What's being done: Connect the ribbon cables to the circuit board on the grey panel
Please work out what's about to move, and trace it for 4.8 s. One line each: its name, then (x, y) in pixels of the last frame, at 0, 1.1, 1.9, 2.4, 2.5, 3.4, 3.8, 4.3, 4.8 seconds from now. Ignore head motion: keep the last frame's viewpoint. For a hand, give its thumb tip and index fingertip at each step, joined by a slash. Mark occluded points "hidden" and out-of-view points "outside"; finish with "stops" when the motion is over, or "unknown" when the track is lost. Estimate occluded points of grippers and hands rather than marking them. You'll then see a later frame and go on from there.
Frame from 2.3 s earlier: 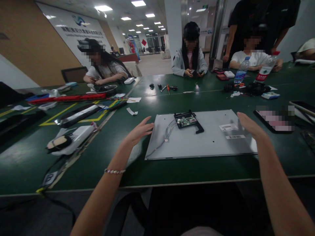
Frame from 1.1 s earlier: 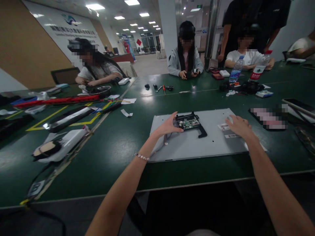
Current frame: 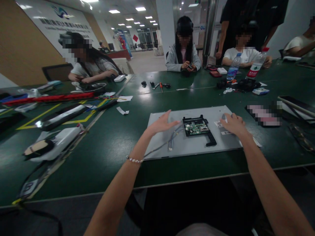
long white tape strip: (122, 111) (122, 111) (119, 109) (133, 111) (137, 111) (180, 117) (185, 120) (187, 120) (198, 115)
short white tape piece: (127, 112) (127, 112) hidden hidden hidden hidden hidden hidden (177, 114)
right hand: (221, 119)/(225, 115) (199, 127)/(198, 112) (198, 118)/(194, 115) (198, 117)/(195, 114) (198, 117)/(195, 114) (189, 126)/(184, 116) (190, 125)/(184, 123) (188, 124)/(184, 124) (197, 115)/(193, 116)

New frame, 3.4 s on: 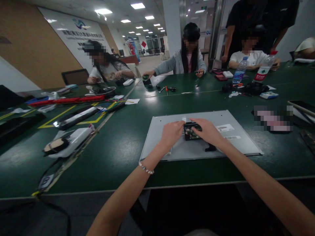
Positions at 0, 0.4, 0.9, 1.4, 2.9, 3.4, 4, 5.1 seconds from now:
long white tape strip: (184, 120) (189, 123) (191, 123) (202, 118) (197, 121) (197, 122) (176, 131) (178, 141)
left hand: (183, 126)/(184, 124) (186, 129)/(188, 126) (187, 129)/(189, 124) (178, 124)/(180, 119) (182, 124)/(186, 122) (175, 123)/(179, 121) (169, 126)/(177, 124) (178, 141)/(179, 134)
right hand: (193, 129)/(188, 119) (194, 128)/(189, 126) (193, 127)/(189, 127) (202, 119)/(198, 119) (194, 122)/(192, 122) (193, 124)/(191, 124) (184, 138)/(178, 139) (179, 161)/(179, 154)

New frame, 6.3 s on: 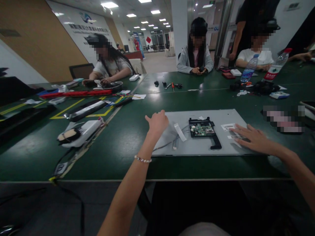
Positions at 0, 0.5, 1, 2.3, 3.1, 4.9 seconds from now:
grey metal display panel: (199, 132) (190, 134) (171, 131) (148, 126) hidden (145, 124)
circuit board in black bracket: (202, 128) (202, 128) (202, 128) (202, 128) (142, 115) (139, 114)
long white tape strip: (180, 132) (180, 132) (180, 132) (180, 132) hidden (122, 116)
left hand: (164, 117)/(164, 116) (168, 118)/(169, 115) (171, 116)/(173, 114) (174, 121)/(173, 118) (150, 117)/(146, 114) (118, 118)/(121, 114)
right hand: (236, 141)/(231, 129) (232, 157)/(223, 136) (205, 149)/(200, 132) (168, 144)/(171, 127) unknown

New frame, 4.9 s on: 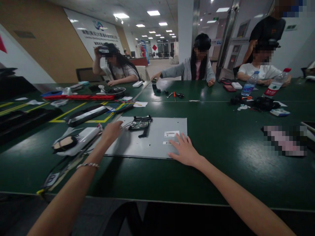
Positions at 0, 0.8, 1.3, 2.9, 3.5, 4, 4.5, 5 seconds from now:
grey metal display panel: (146, 136) (146, 136) (146, 136) (146, 136) (146, 136) (155, 142) (159, 143) (166, 142)
circuit board in black bracket: (140, 123) (142, 123) (144, 130) stops
long white tape strip: (123, 125) (136, 117) (142, 113) stops
left hand: (119, 127)/(123, 123) (145, 116)/(148, 114) (147, 118)/(149, 113) unknown

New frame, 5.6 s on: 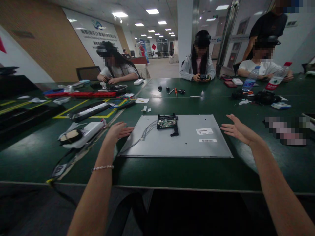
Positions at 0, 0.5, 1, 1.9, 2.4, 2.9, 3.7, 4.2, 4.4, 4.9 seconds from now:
grey metal display panel: (176, 135) (187, 136) (197, 137) (210, 139) stops
circuit board in black bracket: (167, 123) (167, 123) (167, 123) (167, 123) (167, 123) (167, 123) (167, 123) (194, 125) stops
left hand: (128, 125)/(125, 123) (138, 124)/(137, 123) (143, 124)/(146, 122) (150, 127)/(155, 124) (151, 122)/(154, 121) unknown
right hand: (231, 115)/(228, 116) (239, 115)/(237, 116) (241, 119)/(245, 115) (243, 126)/(244, 122) (238, 127)/(240, 125) (231, 129)/(234, 126) (231, 130)/(235, 127) (225, 130)/(226, 126) (222, 131)/(226, 126) (217, 128)/(222, 123)

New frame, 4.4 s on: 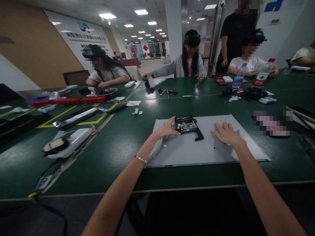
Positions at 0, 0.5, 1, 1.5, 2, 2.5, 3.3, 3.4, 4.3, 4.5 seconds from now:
circuit board in black bracket: (186, 126) (187, 125) (191, 128) (192, 128) (193, 128) (193, 129) (192, 131) stops
left hand: (180, 134)/(175, 116) (180, 133)/(176, 116) (183, 137)/(180, 119) (184, 137)/(181, 119) (185, 138)/(182, 120) (184, 138)/(183, 121) (184, 144)/(182, 122) (185, 144)/(182, 122) (142, 119)/(145, 116) (142, 116)/(145, 113)
right hand: (213, 129)/(217, 124) (208, 127)/(213, 122) (209, 128)/(213, 122) (200, 134)/(198, 118) (199, 135)/(197, 119) (200, 135)/(198, 119) (202, 137)/(200, 120) stops

